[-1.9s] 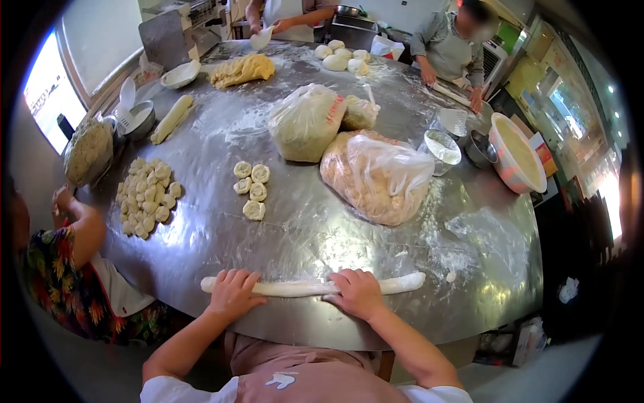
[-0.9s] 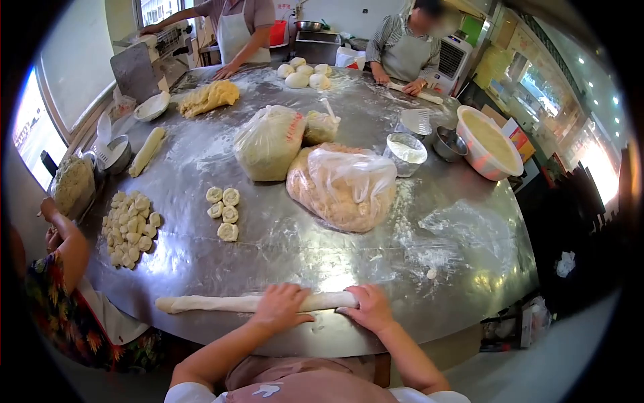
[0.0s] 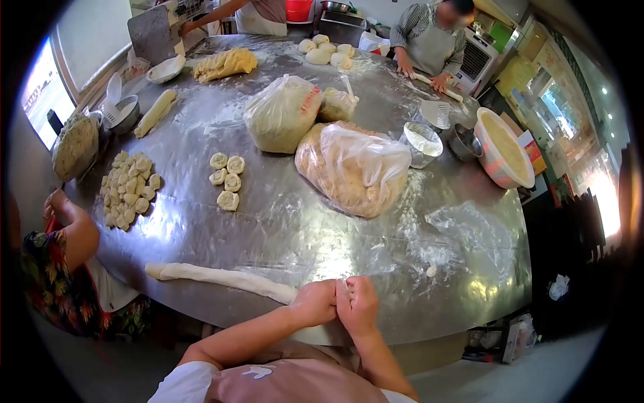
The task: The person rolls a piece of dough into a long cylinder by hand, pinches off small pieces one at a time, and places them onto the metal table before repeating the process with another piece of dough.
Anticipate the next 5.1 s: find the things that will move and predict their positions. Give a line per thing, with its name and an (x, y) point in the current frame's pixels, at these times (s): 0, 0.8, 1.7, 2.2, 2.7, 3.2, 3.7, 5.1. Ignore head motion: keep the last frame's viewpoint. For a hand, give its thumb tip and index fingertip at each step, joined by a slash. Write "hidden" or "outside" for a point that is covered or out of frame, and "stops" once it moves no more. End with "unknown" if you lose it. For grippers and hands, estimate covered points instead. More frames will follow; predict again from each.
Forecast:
long white dough rope: (247, 282) (241, 281) (238, 284) (235, 283) (245, 290) (236, 287) (265, 295) (255, 292)
left hand: (342, 304)/(341, 294) (326, 301)/(335, 263) (327, 292)/(315, 241) (314, 294)/(316, 283) (336, 293)/(335, 272) (306, 292)/(310, 270) (352, 311)/(353, 295) (332, 289)/(321, 240)
right hand: (338, 283)/(347, 284) (320, 286)/(326, 281) (326, 268)/(336, 249) (304, 278)/(313, 274) (347, 244)/(360, 234) (301, 276)/(308, 267) (363, 248)/(373, 245) (330, 270)/(339, 253)

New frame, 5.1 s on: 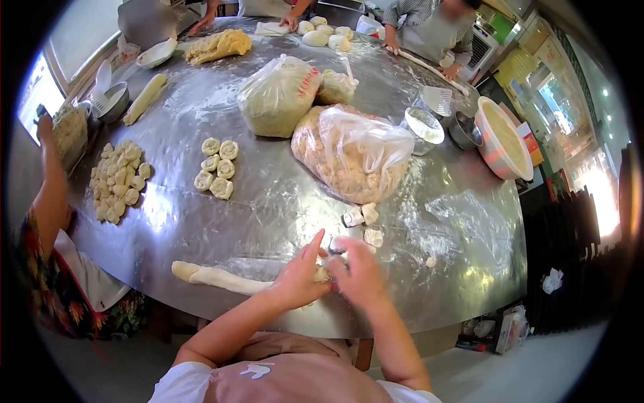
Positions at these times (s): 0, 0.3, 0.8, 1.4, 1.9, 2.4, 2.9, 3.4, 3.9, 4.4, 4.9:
left hand: (332, 282)/(320, 231) (314, 288)/(320, 249) (326, 287)/(323, 279) (319, 283)/(310, 232) (315, 287)/(317, 278) (322, 285)/(304, 227) (312, 286)/(311, 276) (322, 283)/(313, 246) (302, 284)/(305, 262) (326, 306)/(326, 300) (312, 286)/(311, 243)
right hand: (330, 263)/(340, 244) (307, 271)/(313, 263) (321, 256)/(332, 255) (301, 277)/(304, 264) (304, 266)/(317, 263) (306, 272)/(311, 252) (295, 274)/(306, 267) (325, 236)/(338, 219) (290, 269)/(298, 261) (328, 234)/(341, 235) (301, 274)/(305, 265)

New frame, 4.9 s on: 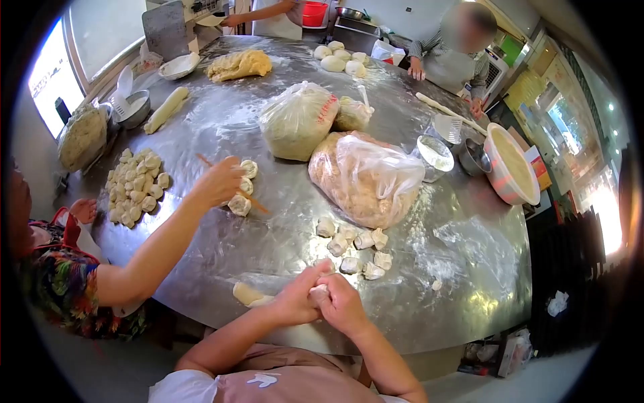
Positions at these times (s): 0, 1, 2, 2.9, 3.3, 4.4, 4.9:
long white dough rope: (268, 301) (271, 300) (283, 299) (291, 301) (294, 298) (304, 292) (298, 290)
left hand: (323, 303)/(325, 263) (330, 299)/(320, 248) (327, 301)/(330, 277) (321, 305)/(322, 298) (327, 302)/(321, 256) (315, 300)/(314, 269) (305, 299)/(309, 277)
right hand: (313, 291)/(317, 283) (317, 288)/(327, 269) (346, 258)/(359, 244) (315, 281)/(327, 280) (327, 284)/(338, 267) (335, 245)/(341, 231) (300, 281)/(304, 277)

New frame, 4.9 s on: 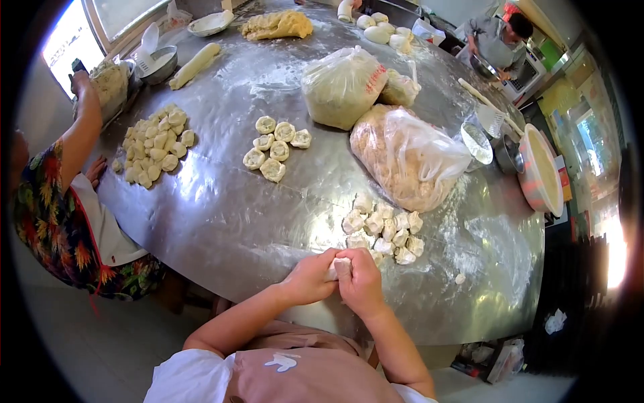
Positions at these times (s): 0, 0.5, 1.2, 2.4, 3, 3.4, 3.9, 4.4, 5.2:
long white dough rope: (330, 270) (340, 273) (335, 270) (328, 276) (333, 305) (328, 272) (332, 277) (337, 301) (336, 314)
tiny dough scrap: (460, 279) (460, 279) (460, 279) (460, 279) (460, 279) (460, 279) (460, 279) (460, 279) (447, 277)
left hand: (335, 279)/(342, 255) (350, 289)/(348, 280) (337, 280)/(341, 258) (332, 284)/(342, 251) (345, 320)/(347, 312) (340, 281)/(335, 226) (334, 287)/(340, 278) (345, 306)/(344, 302) (339, 321)/(345, 310)
right hand: (336, 261)/(341, 257) (350, 238)/(363, 239) (336, 264)/(342, 259) (329, 267)/(335, 263) (356, 242)/(367, 245) (331, 271)/(338, 249) (322, 275)/(337, 265) (347, 248)/(361, 239) (444, 280)/(448, 277)

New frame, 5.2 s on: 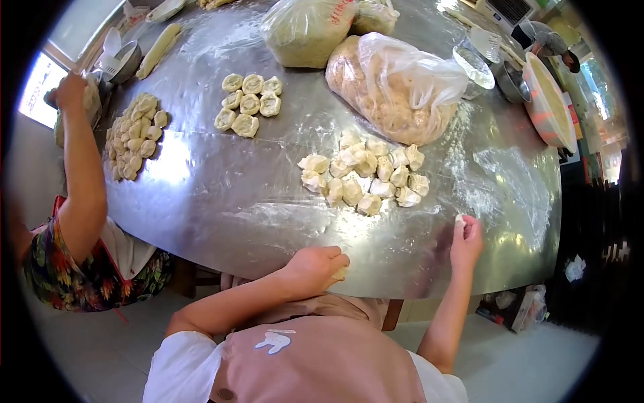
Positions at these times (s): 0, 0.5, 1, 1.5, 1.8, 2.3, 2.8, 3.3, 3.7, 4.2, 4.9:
long white dough rope: (339, 272) (336, 250) (361, 258) (369, 254) stops
short pale dough log: (159, 50) (159, 50) (159, 50) (159, 50) (159, 50) (159, 50) (159, 50) (162, 44) (173, 51) (246, 73) (345, 159)
bunch of small dough pieces: (365, 173) (365, 173) (365, 173) (361, 172) (364, 169) (182, 157) (149, 146) stops
tiny dough scrap: (460, 219) (338, 256) (351, 258) (363, 259) stops
left hand: (341, 281)/(347, 266) (334, 258)/(337, 240) (355, 270)/(362, 251) (338, 208)/(338, 139) (351, 190)/(366, 144) (168, 173)/(164, 147) (149, 85)/(139, 68) (165, 59)/(149, 58) (170, 36)/(177, 40) (226, 72)/(261, 81) (331, 199)/(317, 152)
right hand: (458, 222)/(461, 219) (338, 261)/(344, 252) (369, 250)/(380, 229) (386, 208)/(405, 144) (374, 204)/(379, 140) (173, 183)/(168, 135) (241, 162)/(244, 158) (248, 160)/(251, 153) (246, 159)/(252, 152) (290, 212)/(290, 195) (410, 228)/(419, 211)

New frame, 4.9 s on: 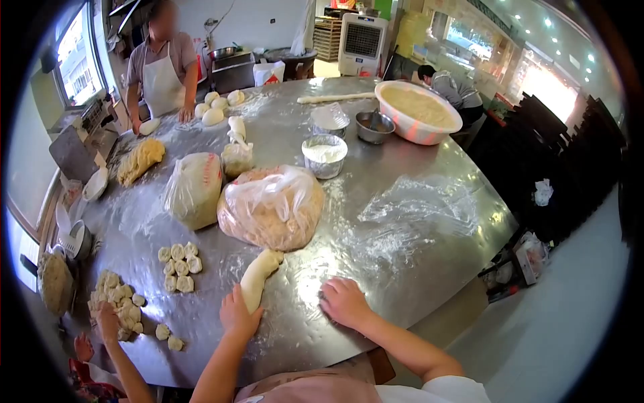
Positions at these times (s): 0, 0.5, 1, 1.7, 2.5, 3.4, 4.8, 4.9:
short pale dough log: (256, 281) (252, 294) (270, 315) (263, 339) (306, 306) (261, 328) (270, 326) (266, 327)
left hand: (261, 311)/(235, 285) (257, 324)/(233, 300) (265, 334)/(248, 315) (247, 354)/(228, 344) (298, 325)/(278, 311) (268, 334)/(258, 317) (266, 341)/(245, 324) (259, 349)/(240, 329)
right hand: (322, 304)/(320, 290) (262, 309)/(248, 286) (293, 319)/(293, 295) (294, 341)/(299, 321) (334, 303)/(345, 289) (251, 334)/(251, 312) (288, 323)/(296, 309) (298, 328)/(298, 305)

